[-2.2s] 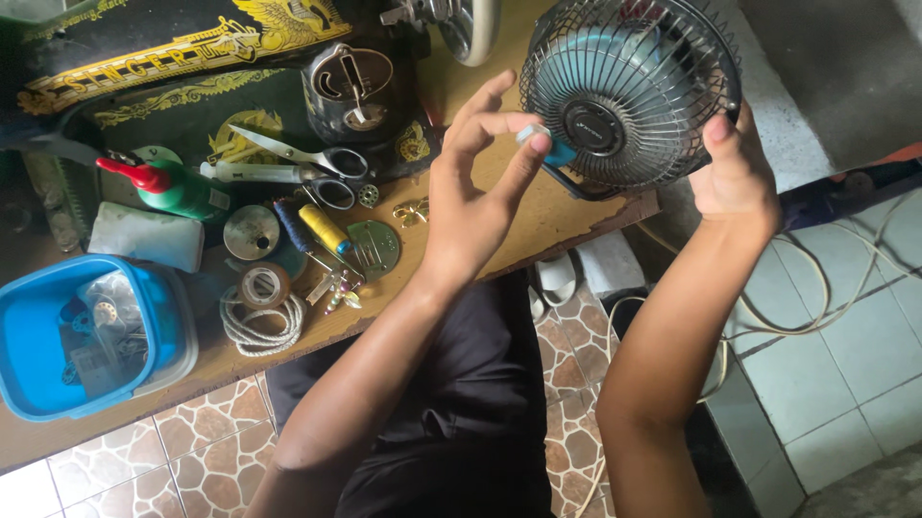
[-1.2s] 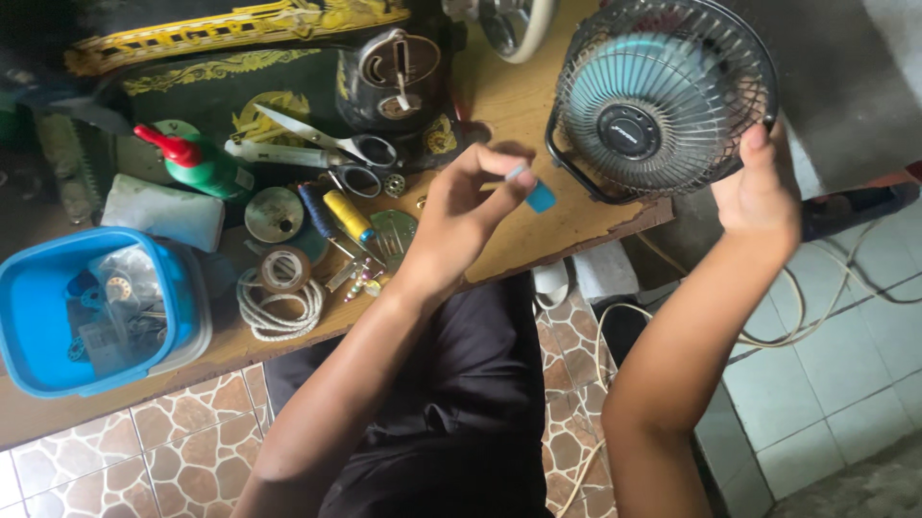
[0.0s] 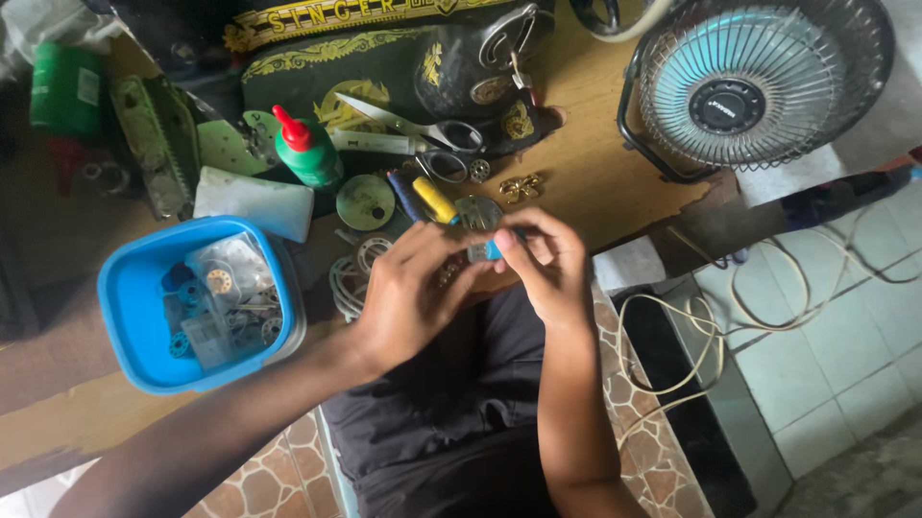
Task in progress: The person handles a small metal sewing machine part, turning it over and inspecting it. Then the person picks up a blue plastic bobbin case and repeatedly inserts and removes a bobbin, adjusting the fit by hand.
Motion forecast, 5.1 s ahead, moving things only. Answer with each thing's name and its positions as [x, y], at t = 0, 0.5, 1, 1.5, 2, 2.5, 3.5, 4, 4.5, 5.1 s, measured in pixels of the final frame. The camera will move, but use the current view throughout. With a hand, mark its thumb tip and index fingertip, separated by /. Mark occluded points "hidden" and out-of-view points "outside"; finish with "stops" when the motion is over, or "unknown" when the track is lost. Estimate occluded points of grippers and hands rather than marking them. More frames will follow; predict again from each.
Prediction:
small clear plastic cap: [477, 253] [467, 251] [458, 244] [461, 246] [460, 250] [452, 240] [454, 245] [454, 250] [452, 240] [463, 255]
left hand: [483, 268]/[482, 233] [465, 269]/[468, 233] [465, 263]/[458, 229] [468, 263]/[458, 231] [466, 266]/[458, 236] [461, 258]/[455, 222] [462, 263]/[457, 226] [462, 264]/[456, 236] [462, 255]/[453, 226] [476, 273]/[455, 244]
right hand: [501, 240]/[500, 232] [500, 244]/[501, 228] [499, 247]/[495, 231] [506, 249]/[504, 235] [506, 245]/[515, 223] [490, 257]/[500, 223] [498, 257]/[499, 223] [489, 251]/[488, 216] [492, 253]/[493, 222] [499, 253]/[499, 217]

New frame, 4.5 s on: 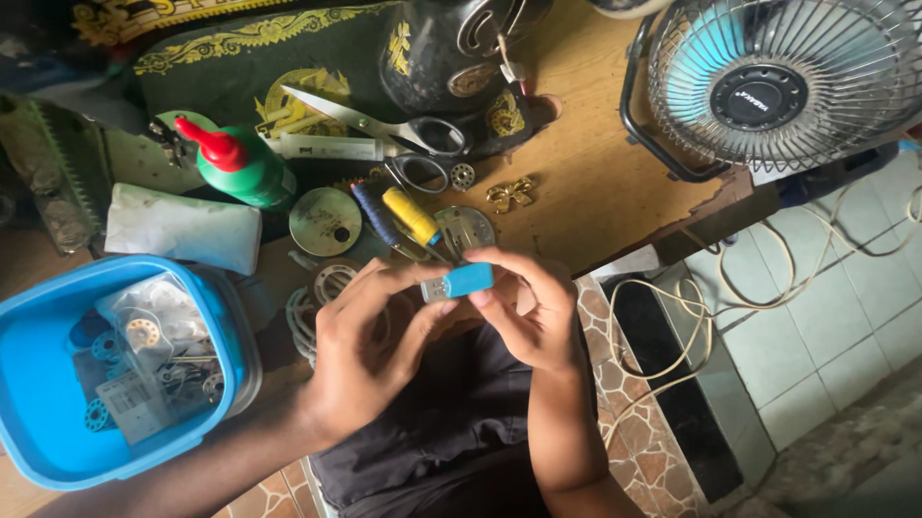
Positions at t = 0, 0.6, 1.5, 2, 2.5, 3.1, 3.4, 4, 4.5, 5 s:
small blue plastic piece with metal tip: [467, 279] [474, 280] [473, 286] [502, 263] [498, 272] [487, 278] [493, 286] [491, 289] [490, 294] [488, 296]
small clear plastic cap: [434, 289] [447, 307] [446, 311] [444, 309] [452, 301] [449, 300] [460, 313] [460, 318] [462, 324] [463, 328]
left hand: [446, 305]/[434, 274] [464, 327]/[437, 296] [456, 321]/[437, 311] [457, 319]/[442, 301] [458, 315]/[450, 289] [457, 314]/[450, 290] [467, 326]/[452, 305] [466, 331]/[459, 312] [471, 341]/[454, 319] [472, 344]/[456, 324]
right hand: [478, 290]/[478, 254] [485, 287]/[484, 247] [491, 284]/[491, 260] [524, 265]/[524, 241] [521, 274]/[516, 251] [509, 280]/[511, 257] [514, 279]/[516, 256] [515, 287]/[520, 260] [506, 295]/[512, 262] [503, 295]/[509, 263]

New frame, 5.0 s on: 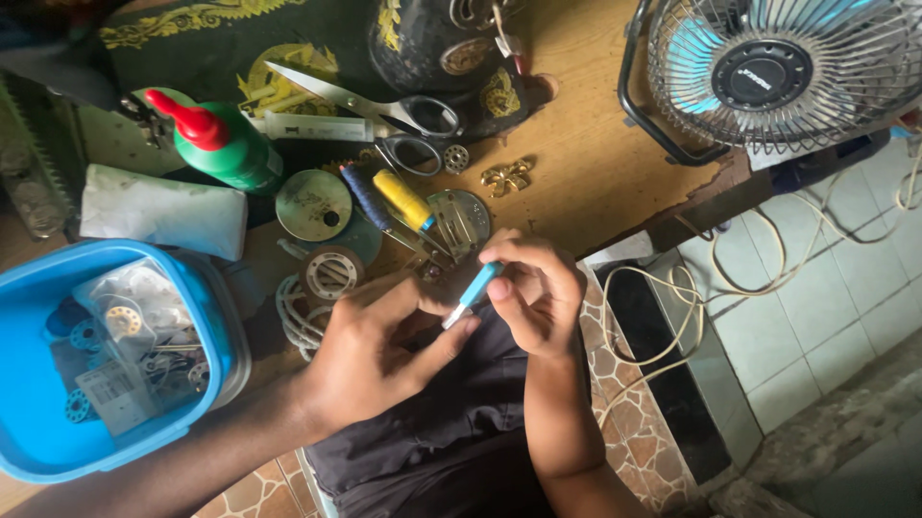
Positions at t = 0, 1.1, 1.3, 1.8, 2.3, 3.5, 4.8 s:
small blue plastic piece with metal tip: [480, 283] [473, 283] [471, 285] [463, 281] [462, 271] [460, 258] [470, 267]
small clear plastic cap: [454, 317] [440, 303] [439, 306] [449, 310] [449, 303] [435, 284] [445, 291]
left hand: [463, 333]/[447, 313] [455, 316]/[443, 289] [456, 319]/[446, 290] [464, 333]/[443, 296] [462, 328]/[435, 295] [440, 298]/[434, 271] [446, 310]/[441, 273]
right hand: [494, 283]/[500, 249] [481, 295]/[499, 262] [478, 299]/[496, 263] [454, 337]/[476, 251] [450, 326]/[471, 240] [468, 286]/[484, 229] [487, 271]/[499, 242]

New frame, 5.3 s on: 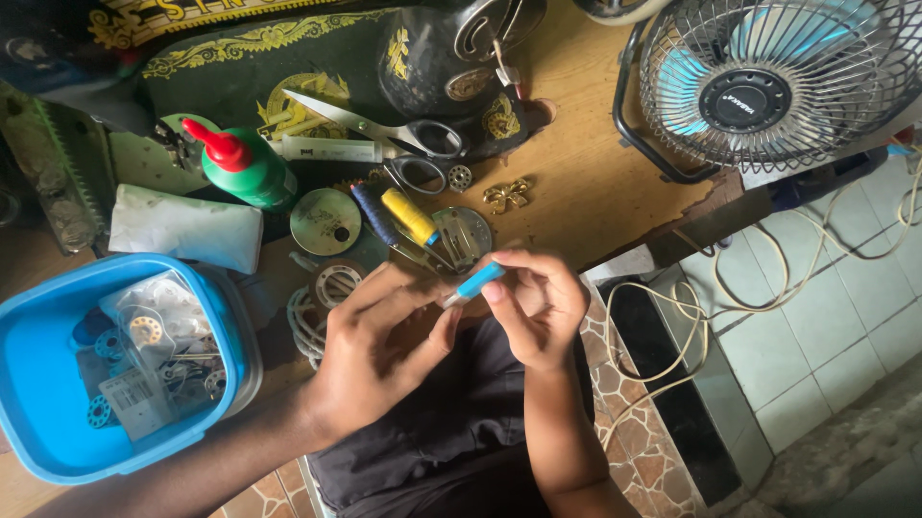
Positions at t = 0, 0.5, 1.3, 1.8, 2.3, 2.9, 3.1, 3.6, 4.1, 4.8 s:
small blue plastic piece with metal tip: [480, 281] [487, 284] [481, 278] [478, 270] [485, 261] [485, 270] [480, 267] [482, 270] [481, 266] [485, 274]
small clear plastic cap: [451, 301] [455, 303] [458, 304] [459, 300] [470, 292] [474, 304] [472, 303] [474, 304] [473, 300] [465, 303]
left hand: [451, 319]/[450, 283] [452, 322]/[450, 294] [457, 325]/[453, 287] [457, 322]/[451, 284] [461, 326]/[460, 277] [465, 328]/[456, 287] [464, 330]/[458, 288] [467, 330]/[458, 290] [457, 323]/[457, 282] [459, 327]/[455, 289]
right hand: [490, 284]/[504, 254] [499, 291]/[519, 262] [486, 308]/[510, 254] [454, 319]/[501, 242] [462, 313]/[508, 234] [470, 318]/[503, 237] [468, 319]/[499, 235] [471, 324]/[499, 241] [472, 314]/[501, 240] [496, 312]/[501, 247]

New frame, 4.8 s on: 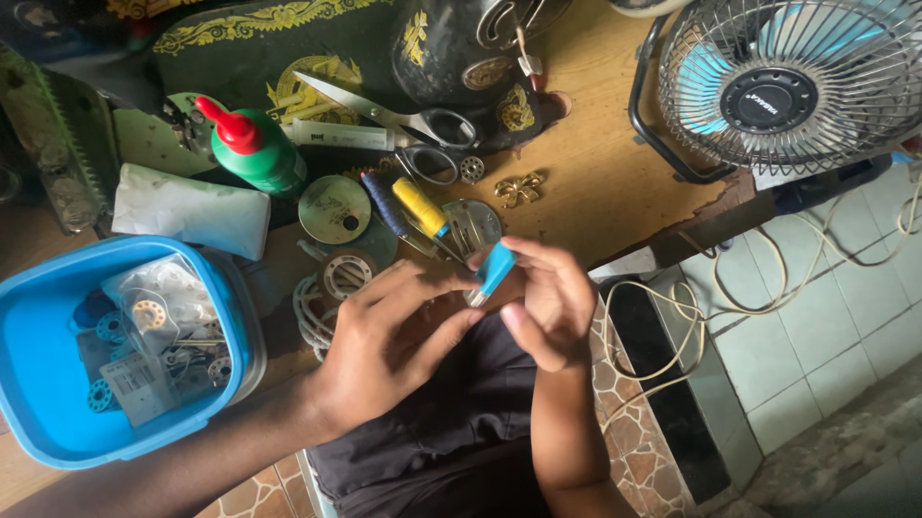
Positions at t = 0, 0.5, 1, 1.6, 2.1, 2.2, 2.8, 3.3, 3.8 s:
small blue plastic piece with metal tip: [496, 268] [495, 271] [516, 263] [506, 266] [500, 258] stops
right hand: [505, 307]/[512, 241] [506, 283]/[520, 248] [525, 275]/[541, 237] [507, 284]/[526, 237] [472, 317]/[514, 228] [470, 320]/[513, 229] [471, 309]/[515, 219] [473, 314]/[510, 226] [477, 316]/[515, 239]

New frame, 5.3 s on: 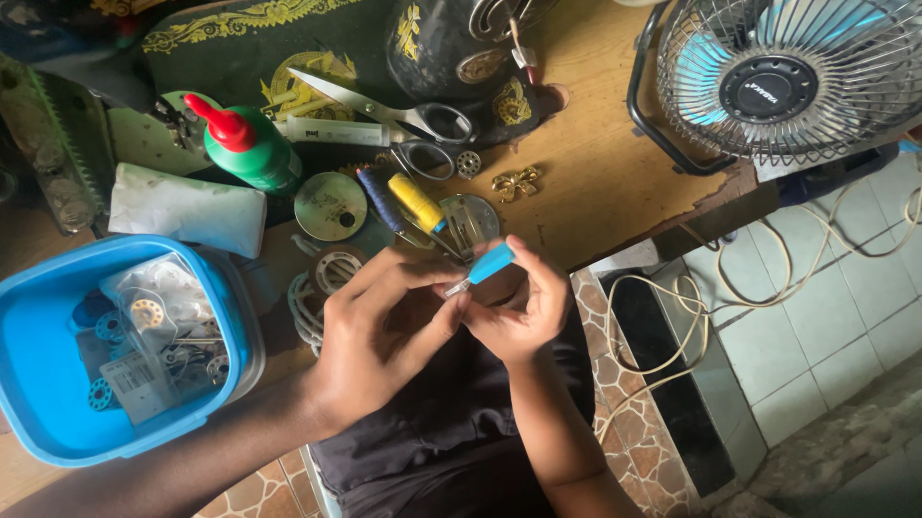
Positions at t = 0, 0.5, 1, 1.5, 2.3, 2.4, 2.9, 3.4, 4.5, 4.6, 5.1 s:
left hand: [457, 303]/[453, 272] [461, 311]/[460, 267] [459, 306]/[461, 266] [457, 306]/[456, 268] [454, 306]/[457, 269] [453, 304]/[456, 265] [467, 322]/[462, 263] [449, 307]/[442, 256] [456, 300]/[453, 260] stops
right hand: [451, 291]/[518, 246] [456, 296]/[520, 243] [454, 293]/[517, 234] [448, 291]/[518, 230] [450, 288]/[516, 229] [451, 291]/[517, 229] [454, 299]/[506, 231] [482, 293]/[512, 233] [502, 282]/[513, 245] [501, 279]/[514, 243] [497, 280]/[503, 243]

